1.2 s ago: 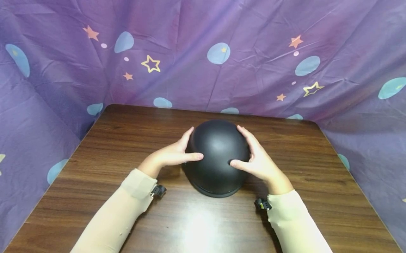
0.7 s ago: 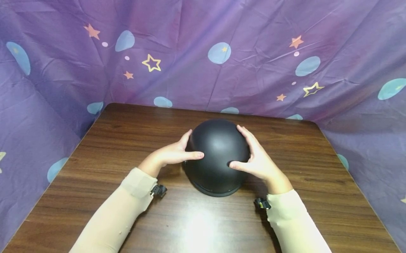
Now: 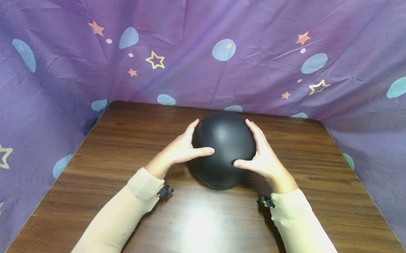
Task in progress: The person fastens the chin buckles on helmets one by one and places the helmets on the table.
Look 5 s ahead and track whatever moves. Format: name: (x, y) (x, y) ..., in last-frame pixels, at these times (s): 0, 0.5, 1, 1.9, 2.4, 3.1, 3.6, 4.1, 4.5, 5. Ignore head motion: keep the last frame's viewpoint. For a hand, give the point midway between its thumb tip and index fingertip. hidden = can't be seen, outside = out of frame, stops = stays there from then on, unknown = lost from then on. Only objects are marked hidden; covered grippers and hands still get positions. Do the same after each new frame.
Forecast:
black helmet with chin strap: (222, 149) (226, 145) (229, 144) (230, 145) (228, 145) (224, 146) (227, 146) stops
left hand: (210, 133) (218, 133) (227, 138) (204, 116) (212, 152) (213, 166) (217, 158) unknown
right hand: (244, 142) (248, 141) (248, 139) (244, 140) (243, 142) (240, 144) (245, 138) (247, 137) (247, 135) (245, 137)

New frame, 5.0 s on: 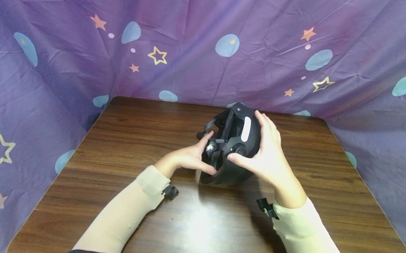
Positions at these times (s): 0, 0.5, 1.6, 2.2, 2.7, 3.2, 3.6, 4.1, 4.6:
black helmet with chin strap: (231, 144) (233, 143) (236, 140) (240, 144) (244, 144) (249, 144) stops
left hand: (219, 149) (217, 145) (218, 142) (219, 133) (219, 131) (220, 133) (208, 130) (209, 129) (199, 117)
right hand: (248, 135) (254, 131) (264, 128) (268, 130) (263, 132) (232, 153) (231, 160) (232, 163) (236, 154)

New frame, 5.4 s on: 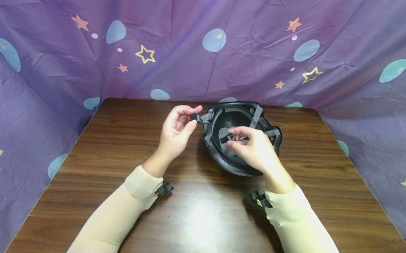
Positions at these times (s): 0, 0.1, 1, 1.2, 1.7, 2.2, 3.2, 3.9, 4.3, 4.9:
black helmet with chin strap: (241, 137) (241, 137) (243, 135) (242, 135) (243, 135) (243, 135) (240, 135) (238, 136) (237, 137) (232, 137)
left hand: (201, 117) (202, 118) (214, 140) (214, 140) (215, 140) (217, 140) (219, 141) (216, 131) (209, 132) (207, 134)
right hand: (232, 138) (233, 136) (235, 131) (234, 133) (234, 134) (231, 136) (266, 120) (255, 128) (251, 129) (248, 132)

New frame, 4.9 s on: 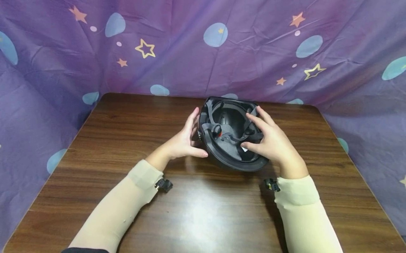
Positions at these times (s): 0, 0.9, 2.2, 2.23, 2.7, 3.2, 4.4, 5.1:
black helmet with chin strap: (233, 134) (226, 133) (225, 130) stops
left hand: (208, 130) (206, 130) (215, 134) (215, 135) (216, 136) (215, 135) (205, 125) (204, 130)
right hand: (250, 129) (243, 130) (221, 138) (221, 139) (225, 141) (230, 138) (265, 117) (253, 114)

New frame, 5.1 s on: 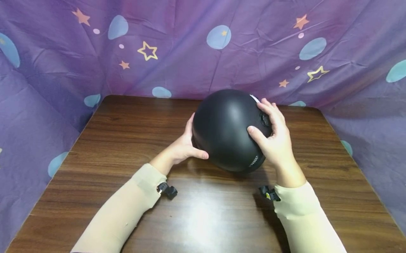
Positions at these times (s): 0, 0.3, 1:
right hand: (258, 117) (256, 121) (257, 130)

